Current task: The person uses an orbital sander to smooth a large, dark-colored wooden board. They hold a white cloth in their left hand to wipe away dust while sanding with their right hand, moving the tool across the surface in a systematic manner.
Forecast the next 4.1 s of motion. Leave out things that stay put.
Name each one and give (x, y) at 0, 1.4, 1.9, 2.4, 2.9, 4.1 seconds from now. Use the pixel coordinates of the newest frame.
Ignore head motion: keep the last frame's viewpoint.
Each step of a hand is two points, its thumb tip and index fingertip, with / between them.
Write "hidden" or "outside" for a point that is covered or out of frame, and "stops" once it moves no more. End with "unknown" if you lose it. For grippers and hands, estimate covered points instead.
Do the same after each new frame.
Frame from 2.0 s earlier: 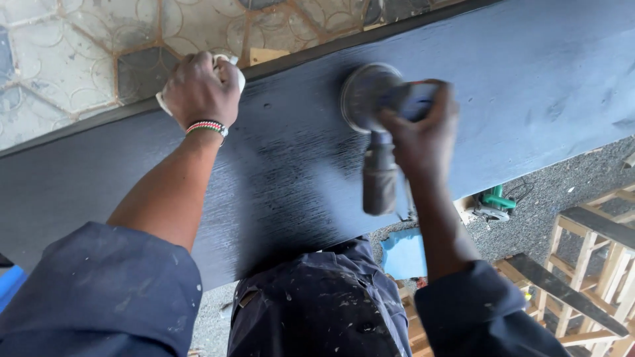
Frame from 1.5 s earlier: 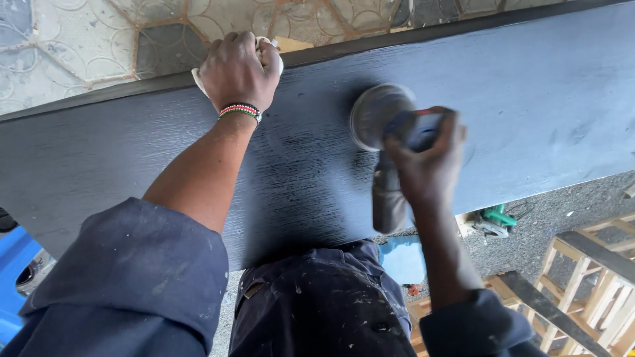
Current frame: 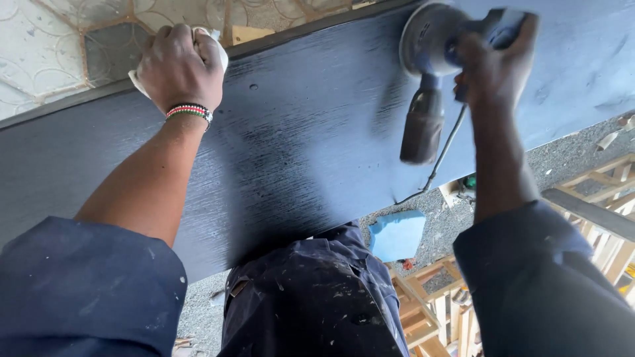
orbital sander: (452, 55) (353, 155) (394, 156) (403, 150) (354, 154) (413, 189)
white cloth: (180, 61) (237, 99) (258, 183) (253, 192) (256, 189) (259, 182)
left hand: (199, 35)/(194, 50) (263, 115)/(250, 120) (282, 175)/(260, 176) (269, 191)/(266, 203) (272, 188)/(268, 198) (276, 183)/(270, 193)
right hand: (463, 46)/(494, 33) (332, 175)/(365, 150) (382, 166)/(415, 142) (394, 156)/(426, 136) (339, 174)/(370, 139) (409, 195)/(442, 178)

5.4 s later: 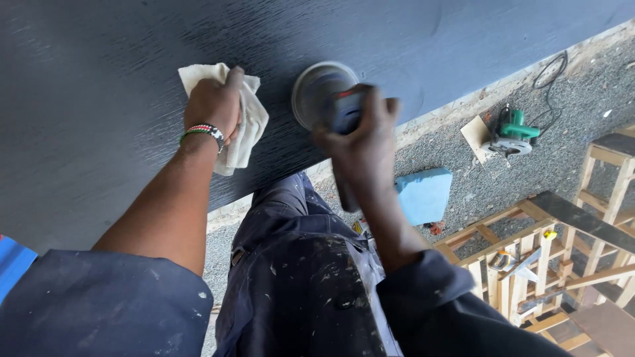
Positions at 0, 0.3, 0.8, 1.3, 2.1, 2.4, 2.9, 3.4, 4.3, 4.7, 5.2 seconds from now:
orbital sander: (337, 109) (389, 86) (327, 96) (335, 81) (296, 86) (375, 68) (308, 94) (409, 83) (439, 103) (315, 153) (471, 86)
white cloth: (227, 112) (231, 110) (235, 106) (234, 109) (225, 109) (226, 111) (224, 113) (221, 110) (215, 112) (212, 133) (203, 128)
left hand: (241, 77)/(241, 116) (239, 58)/(242, 110) (238, 53)/(243, 108) (239, 52)/(242, 110) (221, 44)/(234, 112) (231, 50)/(233, 111) (223, 51)/(236, 108) (232, 57)/(235, 115) (237, 133)/(219, 147) (234, 111)/(219, 143) (224, 128)/(216, 141)
right hand: (320, 132)/(353, 97) (384, 96)/(420, 71) (313, 113)/(350, 78) (323, 91)/(361, 54) (278, 109)/(315, 77) (362, 76)/(403, 49) (291, 122)/(326, 83) (399, 91)/(437, 64) (432, 104)/(472, 87) (292, 174)/(318, 144) (475, 81)/(512, 64)

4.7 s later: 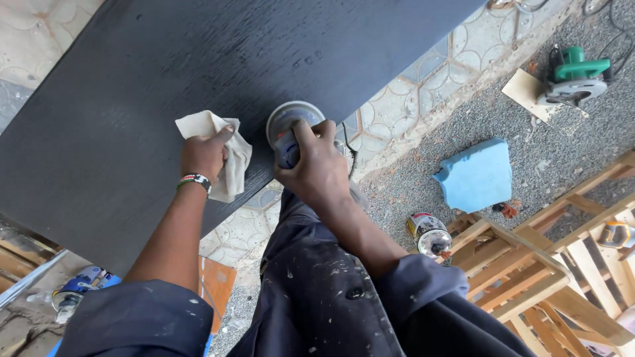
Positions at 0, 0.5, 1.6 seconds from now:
orbital sander: (297, 141) (444, 30) (373, 65)
white cloth: (218, 150) (212, 148) (166, 97)
left hand: (233, 127)/(226, 157) (229, 144)/(226, 157) (216, 100)/(174, 72)
right hand: (280, 165)/(298, 132) (446, 23)/outside (367, 67)/(396, 37)

